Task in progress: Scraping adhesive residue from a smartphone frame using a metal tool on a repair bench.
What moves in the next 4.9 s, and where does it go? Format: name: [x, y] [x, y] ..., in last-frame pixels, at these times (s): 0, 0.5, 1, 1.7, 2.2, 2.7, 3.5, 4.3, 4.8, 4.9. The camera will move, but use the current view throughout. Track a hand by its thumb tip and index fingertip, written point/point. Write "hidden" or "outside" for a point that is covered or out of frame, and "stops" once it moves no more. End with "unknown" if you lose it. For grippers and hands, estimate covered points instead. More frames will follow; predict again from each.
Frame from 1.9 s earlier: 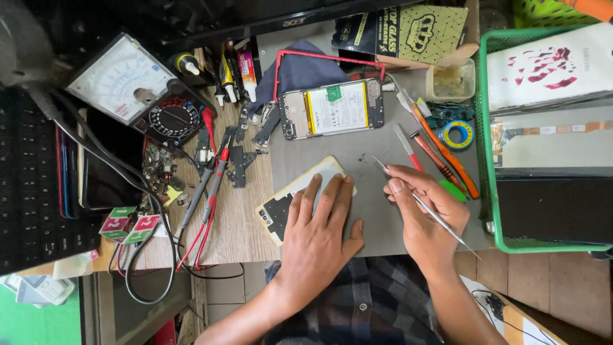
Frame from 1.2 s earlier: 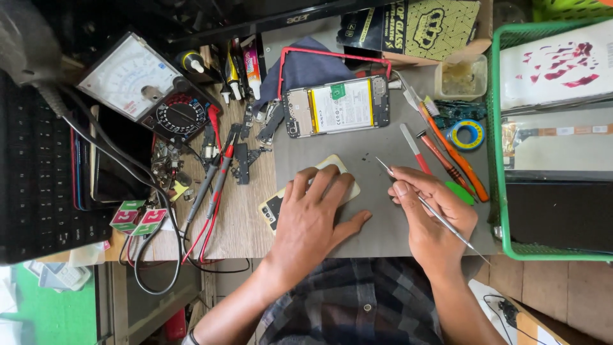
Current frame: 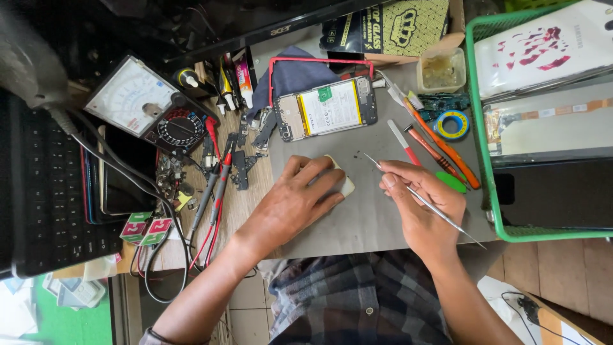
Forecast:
double-ended metal scraper: [425, 201] [426, 204] [425, 203] [426, 203] [426, 203] [426, 201] [427, 203] [398, 229] [373, 228] [375, 228]
left hand: [343, 196]/[345, 177] [343, 197]/[348, 178] [338, 195]/[347, 177] [343, 196]/[348, 179] [343, 193]/[347, 183] [339, 196]/[345, 187] [333, 201]/[344, 166] [338, 203]/[331, 180] [339, 205]/[336, 183] [340, 204]/[335, 184]
right hand: [387, 178]/[385, 170] [386, 179]/[383, 171] [386, 179]/[383, 169] [387, 180]/[384, 172] [387, 179]/[385, 175] [389, 178]/[385, 171] [395, 176]/[383, 167] [361, 207]/[360, 193] [349, 207]/[344, 199] [350, 206]/[346, 198]

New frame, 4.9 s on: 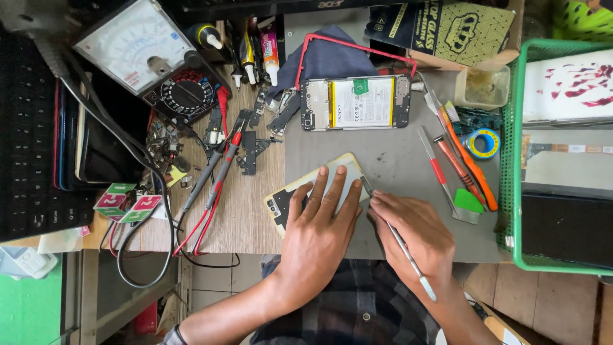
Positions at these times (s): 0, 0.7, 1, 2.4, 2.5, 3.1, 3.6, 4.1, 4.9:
right hand: [372, 211]/[371, 203] [370, 206]/[369, 195] [373, 212]/[372, 201] [374, 212]/[371, 202] [372, 210]/[368, 197] [374, 211]/[371, 200] [371, 205]/[368, 193] [375, 211]/[372, 199] [371, 204]/[366, 191]

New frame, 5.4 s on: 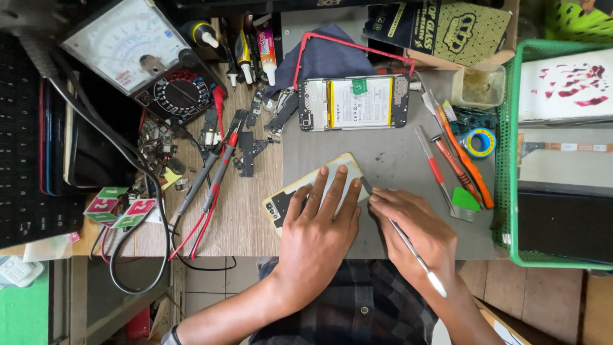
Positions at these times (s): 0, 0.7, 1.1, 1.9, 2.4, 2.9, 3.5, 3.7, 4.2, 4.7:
right hand: [373, 213]/[370, 201] [372, 208]/[369, 196] [371, 202]/[366, 193] [370, 206]/[366, 195] [371, 209]/[368, 200] [370, 202]/[367, 193] [372, 199]/[368, 191] [370, 204]/[368, 195] [371, 204]/[367, 194] [373, 210]/[369, 201]

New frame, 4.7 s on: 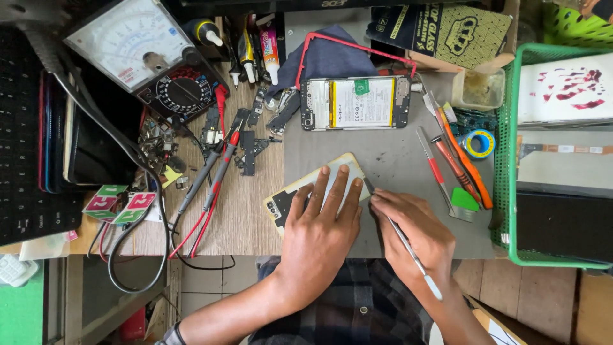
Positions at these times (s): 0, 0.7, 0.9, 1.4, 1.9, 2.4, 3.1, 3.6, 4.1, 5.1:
double-ended metal scraper: [402, 238] [400, 230] [401, 233] [402, 235] [400, 227] [405, 231] [418, 245] [409, 238] [404, 233] [410, 239]
left hand: [359, 206]/[358, 183] [359, 205]/[358, 183] [358, 204]/[358, 182] [358, 205]/[358, 183] [359, 206]/[358, 183] [358, 206]/[359, 184] [356, 215]/[361, 197] [345, 212]/[361, 198] [348, 212]/[361, 198] [342, 213]/[360, 198]
right hand: [374, 210]/[371, 200] [373, 202]/[368, 194] [373, 204]/[369, 197] [374, 207]/[370, 197] [374, 200]/[369, 192] [375, 202]/[369, 192] [389, 215]/[383, 207] [381, 208]/[376, 197] [375, 206]/[372, 193] [379, 208]/[373, 199]

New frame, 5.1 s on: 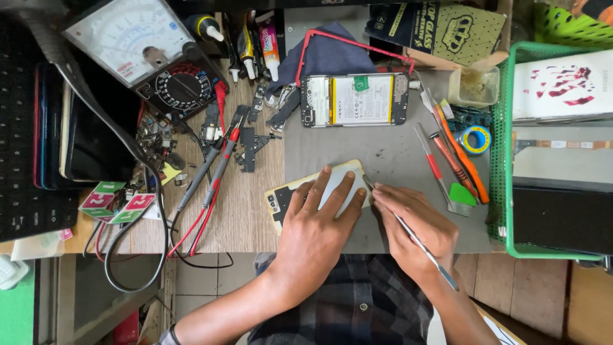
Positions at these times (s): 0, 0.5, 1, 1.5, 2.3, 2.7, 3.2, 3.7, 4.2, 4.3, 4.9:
double-ended metal scraper: [410, 232] [407, 236] [401, 236] [394, 236] [393, 237] [395, 237] [396, 236] [401, 229] [396, 229] [396, 226] [409, 235]
right hand: [379, 202]/[373, 194] [375, 208]/[369, 198] [372, 209]/[367, 197] [367, 206]/[362, 194] [366, 204]/[362, 193] [367, 205]/[364, 195] [370, 202]/[367, 193] [373, 200]/[367, 188] [369, 200]/[365, 187] [371, 196]/[364, 185] [379, 202]/[376, 192]

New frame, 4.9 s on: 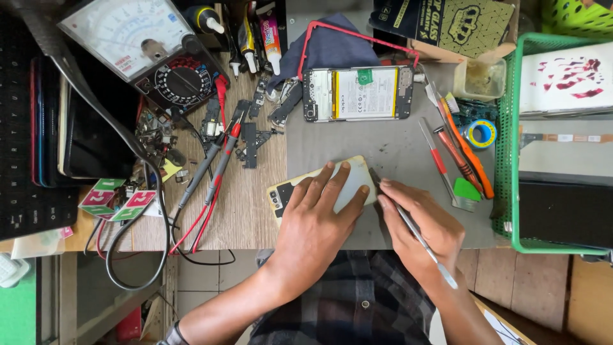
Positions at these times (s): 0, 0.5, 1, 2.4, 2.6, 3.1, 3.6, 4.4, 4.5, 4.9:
double-ended metal scraper: [414, 230] [411, 242] [400, 240] [407, 235] [403, 236] [409, 238] [405, 228] [409, 238] stops
right hand: [383, 197]/[381, 187] [377, 205]/[381, 199] [374, 202]/[379, 200] [380, 205]/[378, 198] [382, 207]/[376, 201] [383, 210]/[380, 199] [381, 198]/[377, 189] [381, 207]/[376, 196] [382, 203]/[376, 197] [381, 202]/[375, 193]

